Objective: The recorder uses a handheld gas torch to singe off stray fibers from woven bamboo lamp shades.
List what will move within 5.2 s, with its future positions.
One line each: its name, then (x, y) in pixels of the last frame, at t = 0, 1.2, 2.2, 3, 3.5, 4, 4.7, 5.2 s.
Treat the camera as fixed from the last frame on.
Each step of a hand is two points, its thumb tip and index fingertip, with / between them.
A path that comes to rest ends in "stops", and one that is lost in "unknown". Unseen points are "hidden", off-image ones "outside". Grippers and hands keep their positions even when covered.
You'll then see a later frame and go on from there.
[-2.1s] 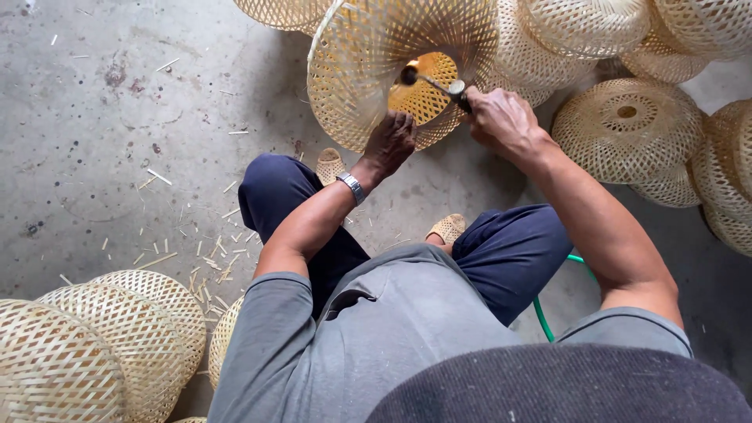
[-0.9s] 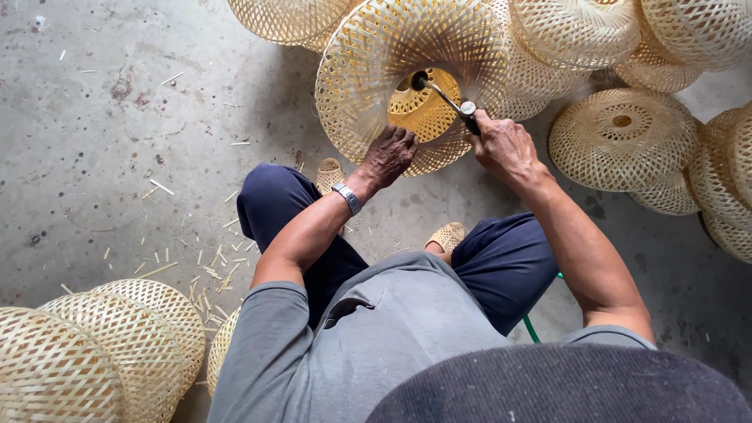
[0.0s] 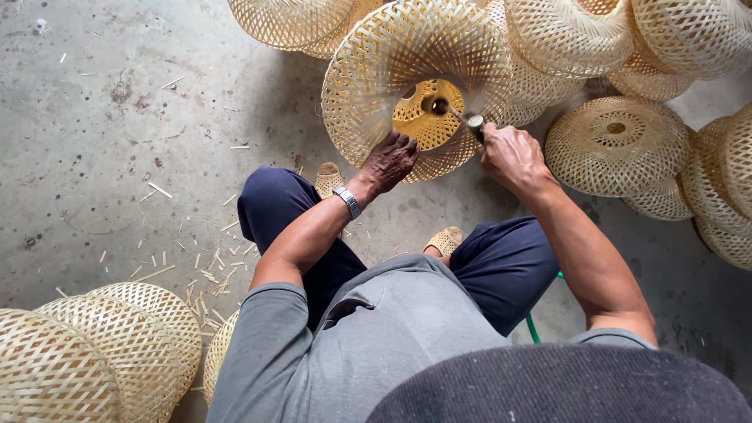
woven bamboo lamp shade: (417, 89) (444, 110) (406, 119) (451, 155) stops
handheld gas torch: (464, 119) (461, 149) (460, 134) (498, 124) (484, 129) (477, 136) (476, 136) (480, 142)
left hand: (407, 162)/(411, 151) (410, 177)/(417, 168) (420, 192)/(433, 164) (470, 166)/(471, 137) (509, 182)/(513, 151) (502, 184)/(501, 166) (502, 184)/(499, 168) (474, 183)/(469, 160)
right hand: (484, 141)/(494, 136) (476, 170)/(479, 176) (473, 171)/(478, 152) (496, 175)/(512, 156) (496, 192)/(500, 185) (488, 194)/(495, 183) (487, 194)/(493, 193) (485, 195)/(499, 175)

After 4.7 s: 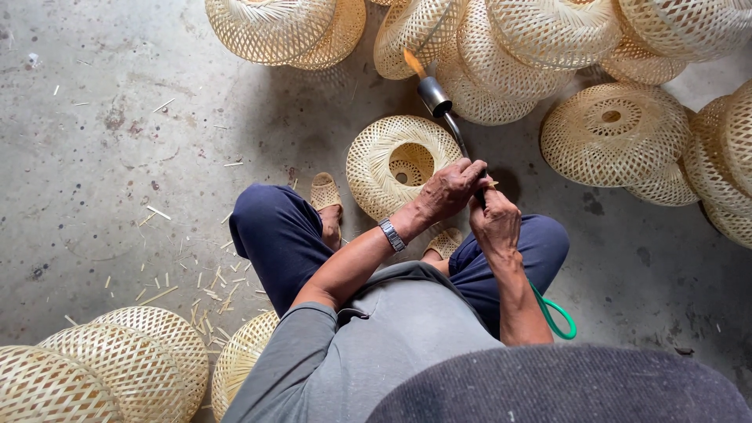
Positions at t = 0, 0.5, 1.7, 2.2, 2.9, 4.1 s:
woven bamboo lamp shade: (404, 168) (404, 168) (391, 130) (366, 118) (367, 75) (397, 67)
handheld gas torch: (458, 136) (463, 142) (435, 159) (428, 133) (418, 116) (412, 115)
left hand: (488, 182)/(484, 166) (460, 183)/(454, 160) (399, 175)/(405, 168) (400, 175)/(398, 165) (373, 144)/(371, 144) (370, 144)/(368, 137)
right hand: (474, 193)/(481, 192) (472, 194)/(484, 173) (453, 200)/(459, 182) (446, 171)/(451, 146) (431, 135)/(443, 124) (431, 136)/(442, 129)

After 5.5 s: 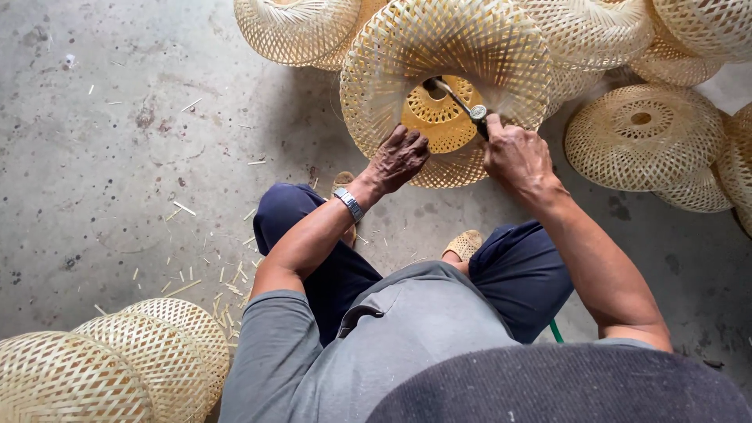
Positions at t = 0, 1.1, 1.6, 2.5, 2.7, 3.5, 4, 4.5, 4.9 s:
woven bamboo lamp shade: (445, 88) (412, 90) (396, 94) (416, 88) (424, 82) (387, 79) (394, 83) (364, 56) (373, 97)
handheld gas torch: (463, 103) (456, 138) (459, 97) (456, 135) (461, 148) (450, 103) (452, 116) (557, 133) (511, 155)
left hand: (415, 160)/(420, 154) (417, 157)/(418, 150) (423, 158)/(427, 146) (420, 166)/(416, 159) (425, 161)/(423, 154) (416, 154)/(412, 144) (416, 152)/(417, 140) (402, 134)/(392, 92) (336, 64)/(361, 59)
right hand: (486, 144)/(495, 130) (480, 163)/(491, 153) (493, 130)/(492, 104) (488, 135)/(489, 133) (477, 165)/(482, 166) (481, 124)/(483, 115) (474, 156)/(474, 139) (566, 189)/(568, 184) (531, 204)/(544, 177)

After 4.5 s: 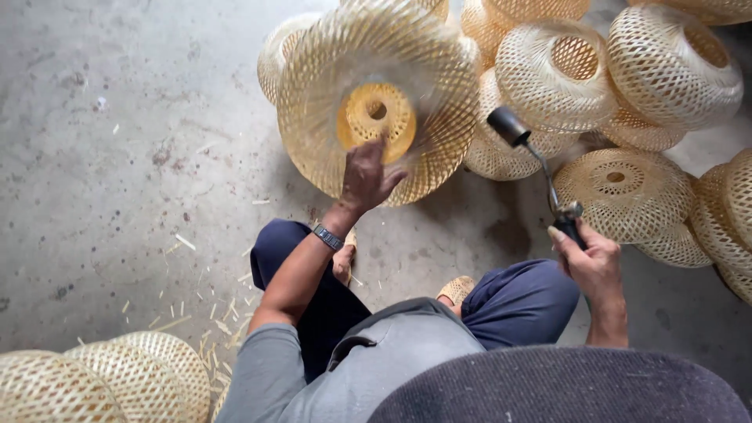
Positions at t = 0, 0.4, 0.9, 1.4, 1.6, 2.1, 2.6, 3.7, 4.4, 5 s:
woven bamboo lamp shade: (377, 103) (380, 140) (361, 108) (355, 81) (354, 78) (360, 75) (341, 90) (318, 85) (316, 95) (316, 98)
handheld gas torch: (546, 179) (506, 196) (503, 195) (496, 196) (495, 200) (495, 192) (486, 193) (477, 182) (472, 185) (468, 189)
left hand: (407, 172)/(400, 135) (349, 109)/(372, 107) (319, 106)/(340, 95) (303, 79)/(332, 65) (302, 76)/(330, 62) (297, 71)/(336, 61) (294, 91)/(326, 77) (284, 94)/(299, 75) (287, 101)/(302, 80) (287, 100)/(304, 82)
right hand: (556, 229)/(558, 224) (524, 241)/(536, 218) (515, 244)/(524, 220) (512, 246)/(518, 225) (517, 250)/(521, 225) (520, 245)/(521, 225) (512, 243)/(515, 218) (501, 234)/(507, 207) (497, 237)/(501, 209) (493, 240)/(496, 211)

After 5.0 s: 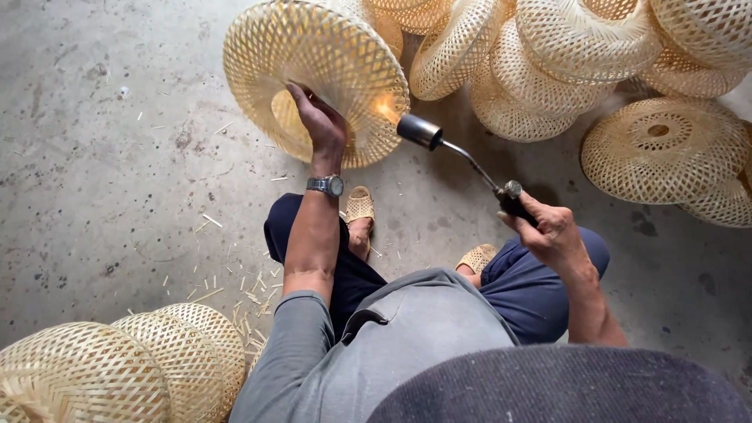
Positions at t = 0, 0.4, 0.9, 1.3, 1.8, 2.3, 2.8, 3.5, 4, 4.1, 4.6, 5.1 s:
woven bamboo lamp shade: (316, 83) (339, 91) (337, 80) (350, 78) (347, 72) (329, 57) (339, 68) (334, 75) (350, 79) (355, 84) (365, 88) (369, 78)
handheld gas torch: (477, 167) (486, 153) (494, 175) (495, 171) (497, 165) (494, 162) (486, 160) (486, 151) (504, 127) (507, 120) (490, 127) (502, 120)
left hand: (286, 88)/(303, 68) (303, 105)/(322, 103) (290, 78)/(309, 66) (296, 71)/(319, 57) (284, 82)/(320, 69) (284, 84)/(310, 63) (284, 79)/(308, 59) (289, 92)/(319, 82) (293, 77)/(307, 60) (292, 77)/(306, 60) (294, 73)/(308, 62) (292, 63)/(308, 48)
right hand: (506, 220)/(509, 189) (504, 208)/(515, 182) (521, 227)/(528, 203) (521, 221)/(526, 197) (527, 219)/(526, 194) (523, 220)/(524, 189) (518, 219)/(514, 194) (519, 207)/(517, 189) (525, 200)/(524, 182) (529, 188)/(533, 187) (519, 193)/(523, 191) (533, 186)/(532, 169)

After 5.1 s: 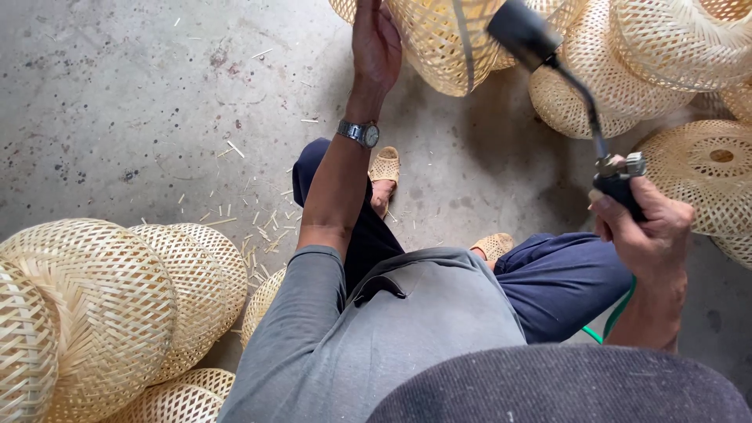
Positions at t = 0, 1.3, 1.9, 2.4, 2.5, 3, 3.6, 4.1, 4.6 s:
woven bamboo lamp shade: (442, 33) (397, 37) (392, 31) (396, 52) (395, 42) (395, 35) (394, 28) (399, 47) (387, 15)
handheld gas torch: (589, 110) (568, 127) (563, 129) (556, 136) (556, 135) (561, 128) (590, 107) (599, 101) (590, 106)
left hand: outside (367, 9)/outside (365, 23)/(380, 45) (370, 44)/(383, 35) (371, 49)/(386, 63) (380, 48)/(390, 61) (428, 82)/(413, 74) (367, 27)/(389, 20) (393, 52)/(391, 59)
right hand: (600, 190)/(604, 172) (579, 197)/(594, 174) (576, 198)/(584, 179) (570, 202)/(584, 168) (573, 201)/(584, 172) (577, 199)/(586, 173) (617, 175)/(631, 149) (618, 174)/(625, 159) (609, 179)/(606, 170)

